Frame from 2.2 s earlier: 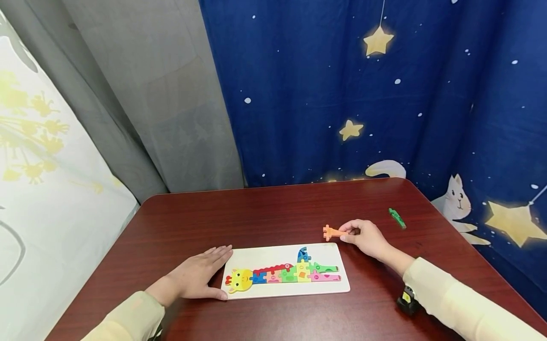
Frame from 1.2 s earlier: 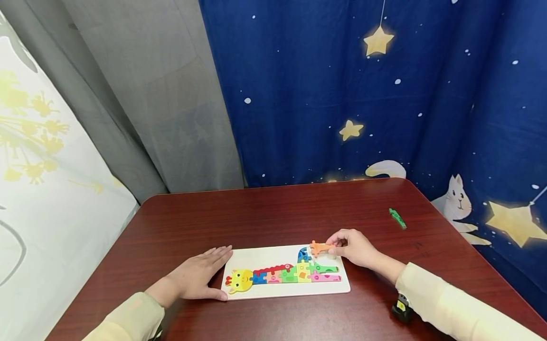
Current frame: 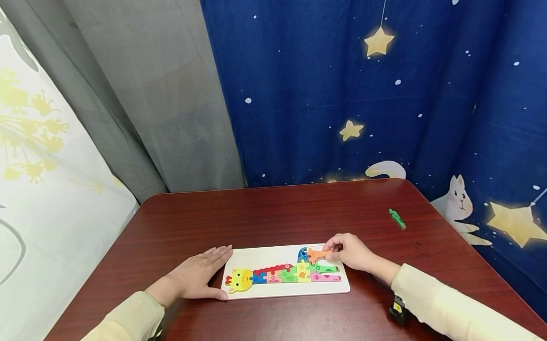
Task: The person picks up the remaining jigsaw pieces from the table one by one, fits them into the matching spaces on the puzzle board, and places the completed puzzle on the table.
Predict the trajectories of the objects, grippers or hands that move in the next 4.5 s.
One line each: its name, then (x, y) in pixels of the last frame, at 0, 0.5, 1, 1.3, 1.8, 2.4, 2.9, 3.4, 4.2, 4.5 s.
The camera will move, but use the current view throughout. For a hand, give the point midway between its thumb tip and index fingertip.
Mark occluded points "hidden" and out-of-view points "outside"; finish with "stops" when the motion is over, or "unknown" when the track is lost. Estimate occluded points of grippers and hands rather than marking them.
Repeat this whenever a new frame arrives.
right hand: (321, 256) (321, 256) (322, 256) (322, 257) (322, 259) (322, 260) (322, 260) (322, 260) (324, 246) (327, 240)

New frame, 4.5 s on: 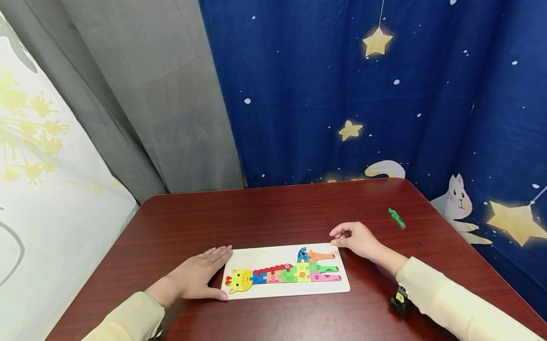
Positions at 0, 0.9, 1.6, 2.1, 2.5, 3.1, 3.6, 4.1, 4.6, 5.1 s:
right hand: (327, 240) (359, 213) (383, 207) (396, 210) (399, 215) (396, 221) stops

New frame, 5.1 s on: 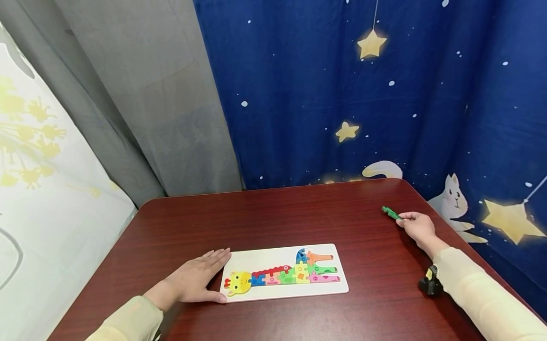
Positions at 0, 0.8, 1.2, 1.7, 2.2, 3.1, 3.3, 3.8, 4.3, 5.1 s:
dark green giraffe leg puzzle piece: (392, 214) (389, 213) (379, 212) (369, 214) (358, 217) (335, 229) (331, 231) (322, 237) (318, 243) (316, 245)
right hand: (394, 221) (391, 219) (381, 218) (371, 218) (360, 222) (338, 231) (334, 233) (325, 238) (320, 243) unknown

